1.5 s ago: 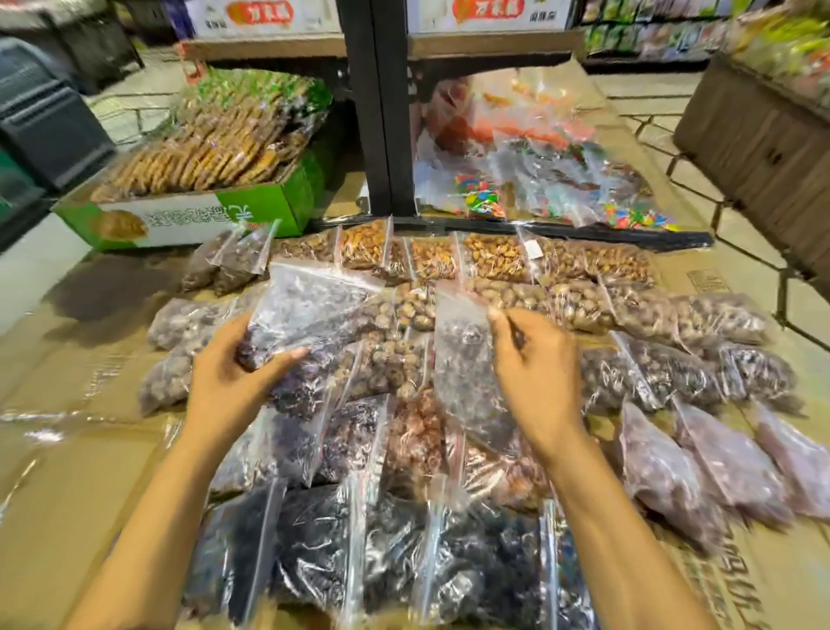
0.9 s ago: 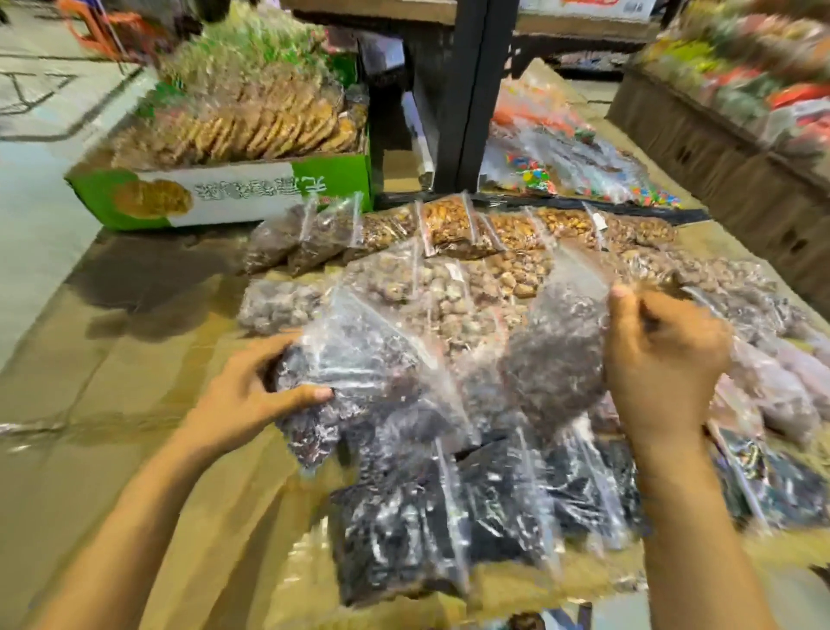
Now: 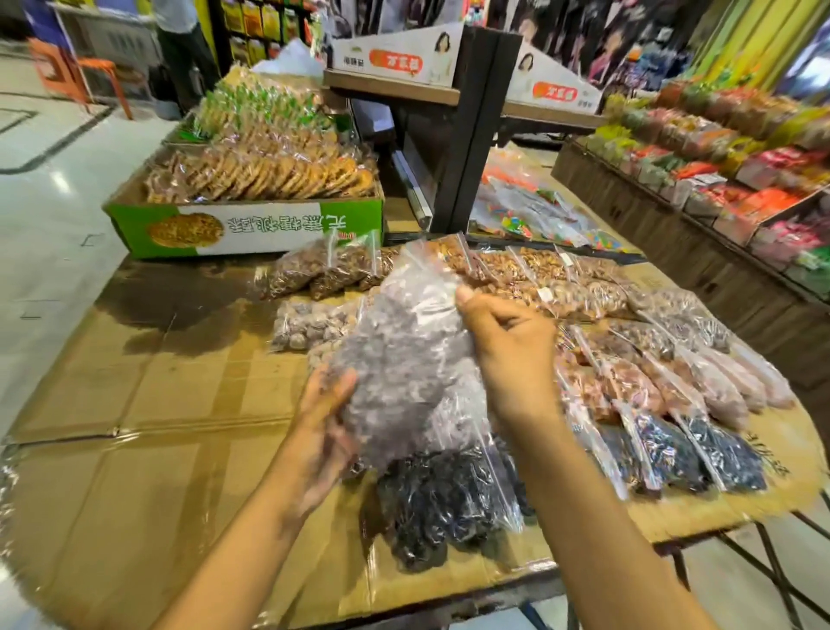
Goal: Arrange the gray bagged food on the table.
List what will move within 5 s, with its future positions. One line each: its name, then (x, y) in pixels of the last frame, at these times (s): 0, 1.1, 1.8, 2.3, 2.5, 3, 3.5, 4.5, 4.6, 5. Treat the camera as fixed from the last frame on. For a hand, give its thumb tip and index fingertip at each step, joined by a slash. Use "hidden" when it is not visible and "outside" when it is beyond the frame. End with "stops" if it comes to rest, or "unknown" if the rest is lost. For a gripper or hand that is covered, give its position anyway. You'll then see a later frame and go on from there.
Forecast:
clear bag of gray dried fruit: (399, 357) (334, 406) (347, 409) (361, 409) (360, 409) (359, 412) (365, 413) stops
clear bag of gray dried fruit: (460, 409) (461, 387) (466, 391) (470, 396) stops
left hand: (367, 387)/(365, 356) (344, 446)/(320, 379) (368, 457)/(332, 377) (398, 432)/(352, 361) (398, 429)/(351, 364) (391, 427)/(348, 366) (397, 436)/(353, 367) (395, 454)/(343, 374) (407, 457)/(340, 375) (484, 532)/(454, 456)
right hand: (460, 291)/(450, 331) (424, 403)/(430, 413) (432, 401)/(435, 410) (481, 391)/(501, 384) (483, 392)/(488, 390) (488, 386)/(488, 388) (500, 387)/(501, 381) (518, 421)/(524, 412) (550, 438)/(561, 430) (576, 463)/(579, 485)

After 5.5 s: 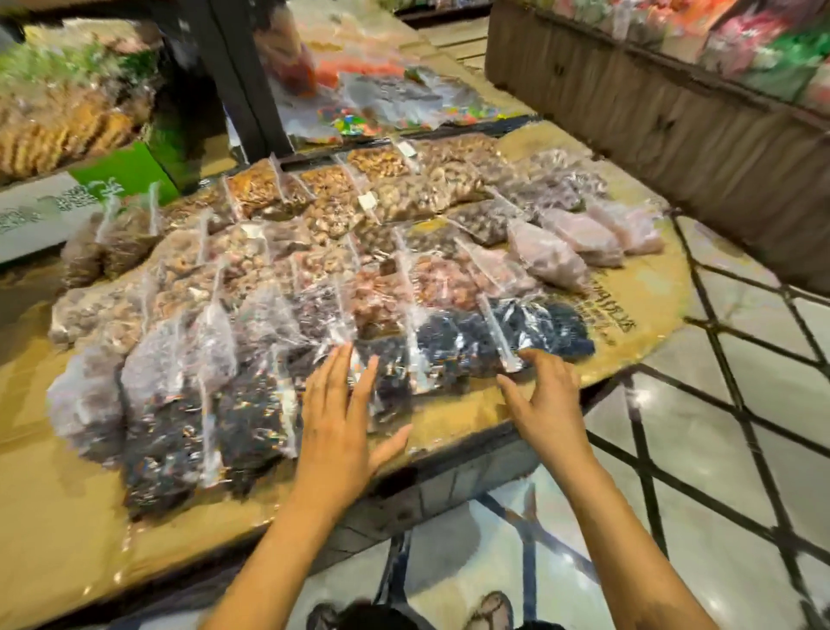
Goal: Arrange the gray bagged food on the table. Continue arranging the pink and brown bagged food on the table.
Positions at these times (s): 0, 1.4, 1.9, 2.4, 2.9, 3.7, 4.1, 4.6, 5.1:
clear bag of pink dried fruit: (629, 225) (606, 226) (615, 230) (618, 227) (622, 237) stops
clear bag of pink dried fruit: (584, 238) (584, 238) (584, 238) (584, 238) (575, 243) (584, 244) (580, 246) (574, 252) (585, 249)
clear bag of pink dried fruit: (547, 255) (515, 256) (545, 226) (550, 226) (540, 257) stops
left hand: (408, 416)/(372, 354) (568, 202)/(529, 214) (577, 195)/(562, 208) (559, 202)/(538, 205) (537, 239)/(548, 243) (486, 262)/(495, 262) (460, 255)/(462, 265) (404, 276)/(403, 284) (336, 289)/(305, 289)
right hand: (501, 375)/(517, 357) (638, 217)/(585, 210) (630, 219)/(606, 210) (635, 214)/(590, 202) (617, 224)/(552, 216) (563, 227)/(532, 225) (558, 229)/(533, 228) (549, 238)/(523, 232) (448, 244)/(462, 225)

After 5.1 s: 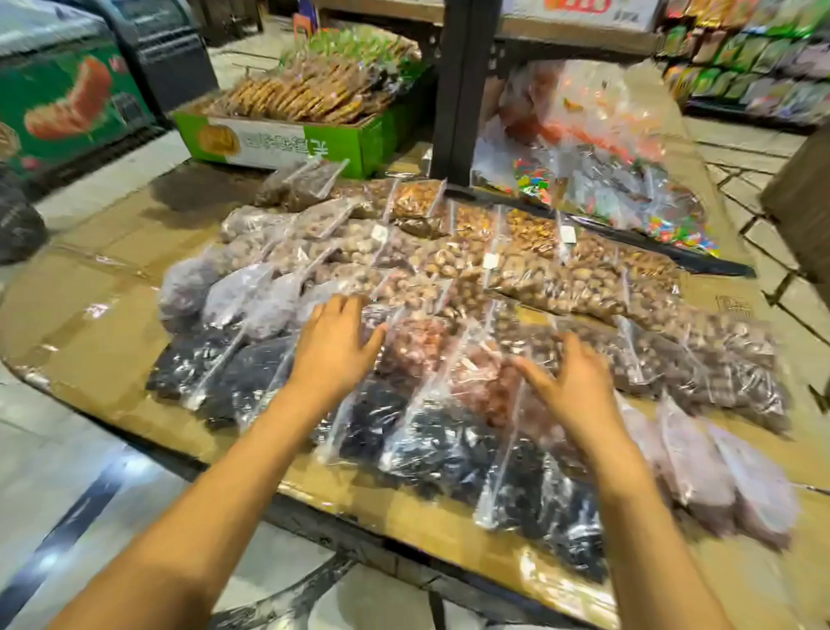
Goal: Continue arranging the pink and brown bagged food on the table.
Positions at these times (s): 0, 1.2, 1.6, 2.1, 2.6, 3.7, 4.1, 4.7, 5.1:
clear bag of round brown dried fruit: (253, 225) (253, 225) (253, 225) (253, 225) (257, 222) (288, 226) (295, 216) (272, 200) (245, 206)
clear bag of round brown dried fruit: (240, 253) (240, 253) (240, 253) (240, 253) (240, 253) (249, 261) (259, 244) (254, 250) (255, 250)
clear bag of round brown dried fruit: (318, 221) (318, 221) (318, 221) (318, 221) (318, 221) (318, 221) (318, 221) (318, 221) (312, 204)
left hand: (379, 327)/(360, 309) (76, 235)/(99, 211) (99, 214)/(131, 190) (142, 215)/(178, 189) (223, 217)/(260, 197) (255, 229)/(299, 206) (265, 223)/(303, 199) (255, 195)/(302, 180) (304, 194)/(346, 209)
right hand: (507, 357)/(549, 345) (170, 248)/(211, 245) (105, 254)/(137, 261) (149, 241)/(180, 257) (207, 238)/(218, 276) (236, 239)/(239, 265) (241, 234)/(243, 247) (246, 230)/(241, 263) (262, 221)/(250, 268)

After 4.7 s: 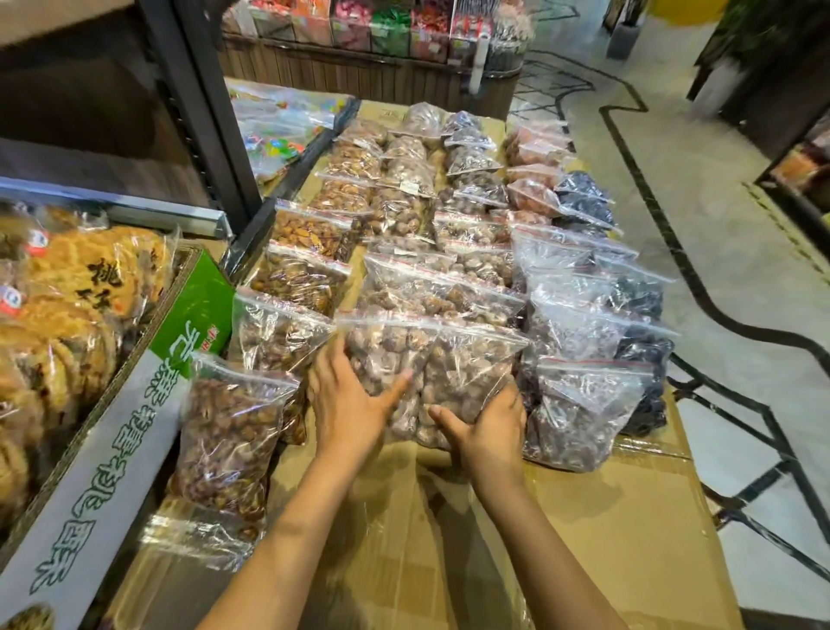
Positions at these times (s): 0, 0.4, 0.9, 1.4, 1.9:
clear bag of round brown dried fruit: (385, 364) (380, 428) (380, 428) (376, 428) (391, 363)
left hand: (410, 365)/(336, 326) (417, 284)/(375, 281) (408, 289)/(362, 283) (395, 397)/(346, 401) (413, 366)/(350, 319)
right hand: (434, 405)/(511, 368) (430, 370)/(515, 355) (437, 365)/(508, 358) stops

